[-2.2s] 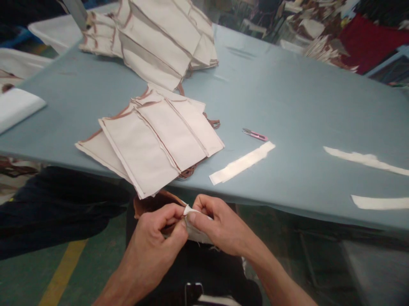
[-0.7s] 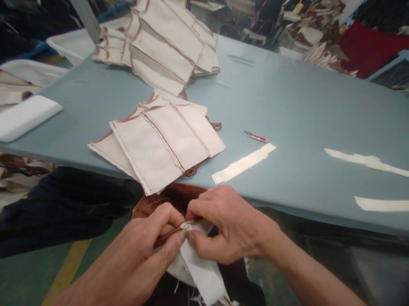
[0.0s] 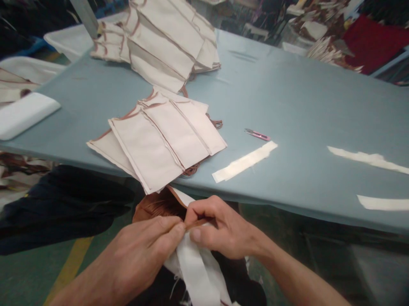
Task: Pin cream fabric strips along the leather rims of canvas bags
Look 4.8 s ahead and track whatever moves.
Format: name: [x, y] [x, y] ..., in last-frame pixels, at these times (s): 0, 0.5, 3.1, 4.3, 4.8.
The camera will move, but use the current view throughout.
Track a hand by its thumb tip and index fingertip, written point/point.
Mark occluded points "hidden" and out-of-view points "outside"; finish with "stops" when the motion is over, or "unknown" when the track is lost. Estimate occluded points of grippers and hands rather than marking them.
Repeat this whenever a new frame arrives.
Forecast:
canvas bag with brown leather rim: [176, 242] [178, 243] [129, 269] hidden [175, 245]
cream fabric strip: [197, 270] [205, 278] [139, 284] hidden hidden
left hand: [163, 240]/[187, 231] [175, 233]/[174, 254] unknown
right hand: [192, 236]/[197, 238] [207, 239]/[202, 246] [157, 258]/[156, 236] unknown

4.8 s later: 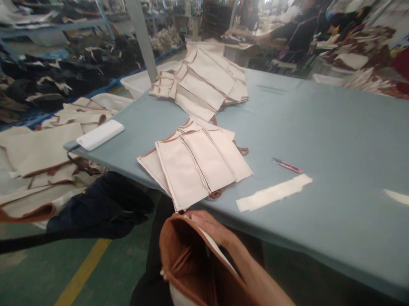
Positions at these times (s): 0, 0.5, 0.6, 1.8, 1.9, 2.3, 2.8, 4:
canvas bag with brown leather rim: [198, 268] [218, 267] [222, 261] [205, 247] [204, 248] [208, 248] [223, 249] [239, 256]
cream fabric strip: [275, 193] [275, 193] [275, 193] [275, 193] [275, 193] [275, 193] [275, 193] [288, 188]
right hand: [191, 217]/[186, 229] [229, 234]/[236, 247] [239, 230]/[247, 247] [216, 257]/[216, 271] [213, 259]/[214, 273] [217, 256]/[218, 270] [251, 217]/[255, 217] [279, 193]/[271, 207]

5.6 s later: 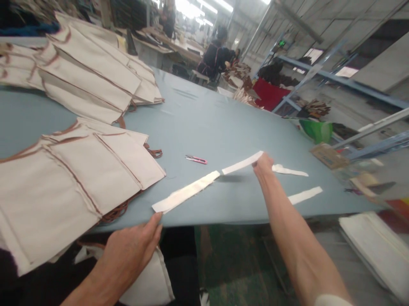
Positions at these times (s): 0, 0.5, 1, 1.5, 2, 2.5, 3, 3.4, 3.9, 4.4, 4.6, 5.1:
canvas bag with brown leather rim: [148, 276] [148, 276] [130, 282] outside outside outside outside outside outside outside outside [81, 302]
cream fabric strip: [243, 163] [249, 172] [124, 276] [139, 282] [100, 285] [126, 275] [127, 272] outside [101, 303] [99, 300] [101, 296] [104, 295]
left hand: [154, 229]/[157, 218] [149, 239]/[146, 235] [171, 291]/[178, 271] [123, 282]/[146, 276] [121, 304]/outside outside [86, 300]/outside [84, 291]/outside [78, 291]/outside [74, 293]/outside [74, 291]/outside [83, 298]/outside
right hand: [261, 144]/[260, 145] [250, 145]/[252, 163] [150, 198]/[166, 228] [176, 240]/[176, 263] [94, 284]/[90, 298] [127, 261]/[129, 280] [130, 260]/[132, 278] outside [90, 298]/outside [87, 293]/[99, 303] [90, 291]/[100, 300] [93, 286]/[107, 293]

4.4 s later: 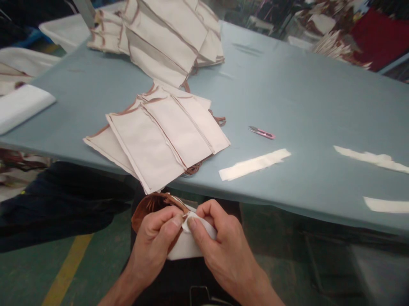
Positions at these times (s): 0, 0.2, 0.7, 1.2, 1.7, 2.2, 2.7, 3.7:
canvas bag with brown leather rim: [182, 238] [182, 235] [180, 221] [181, 226] [183, 228] [185, 240] [193, 257] [196, 254]
cream fabric strip: [201, 225] [202, 223] [201, 223] [196, 236] [202, 241] [198, 241] [191, 271] [189, 253]
left hand: [181, 214]/[180, 236] [182, 213]/[181, 237] [186, 219]/[190, 231] [183, 222]/[184, 237] [180, 214]/[180, 229] [181, 218]/[184, 233] [177, 234]/[185, 249] [176, 224]/[188, 229]

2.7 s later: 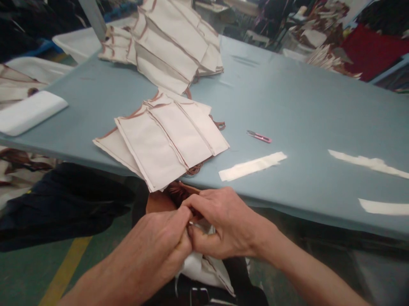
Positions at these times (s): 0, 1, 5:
canvas bag with brown leather rim: [151, 149] [151, 149] [162, 149]
cream fabric strip: [194, 262] [191, 245] hidden
left hand: [180, 228]/[188, 242] [180, 219]/[191, 223] [143, 132]/[150, 130]
right hand: [195, 226]/[186, 220] [197, 219]/[201, 226] unknown

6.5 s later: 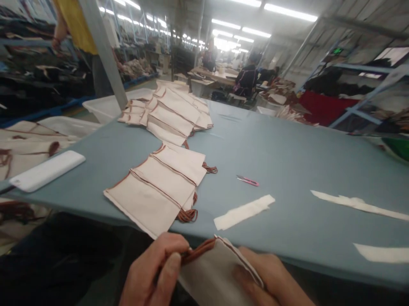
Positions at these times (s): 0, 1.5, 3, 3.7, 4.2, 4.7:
canvas bag with brown leather rim: [214, 276] [208, 271] [192, 283] [214, 273] [222, 278] [231, 273]
cream fabric strip: [245, 212] [245, 212] [245, 212] [245, 212] [249, 209] [252, 206]
left hand: [175, 248]/[185, 248] [201, 274]/[201, 292] [184, 251]/[181, 281] [202, 248]/[198, 271] [205, 239]/[204, 247] [218, 234]/[221, 227]
right hand: [226, 282]/[222, 287] [204, 280]/[210, 274] [199, 272]/[193, 273] [223, 235]/[227, 228] [227, 218]/[224, 226] [255, 204]/[250, 215]

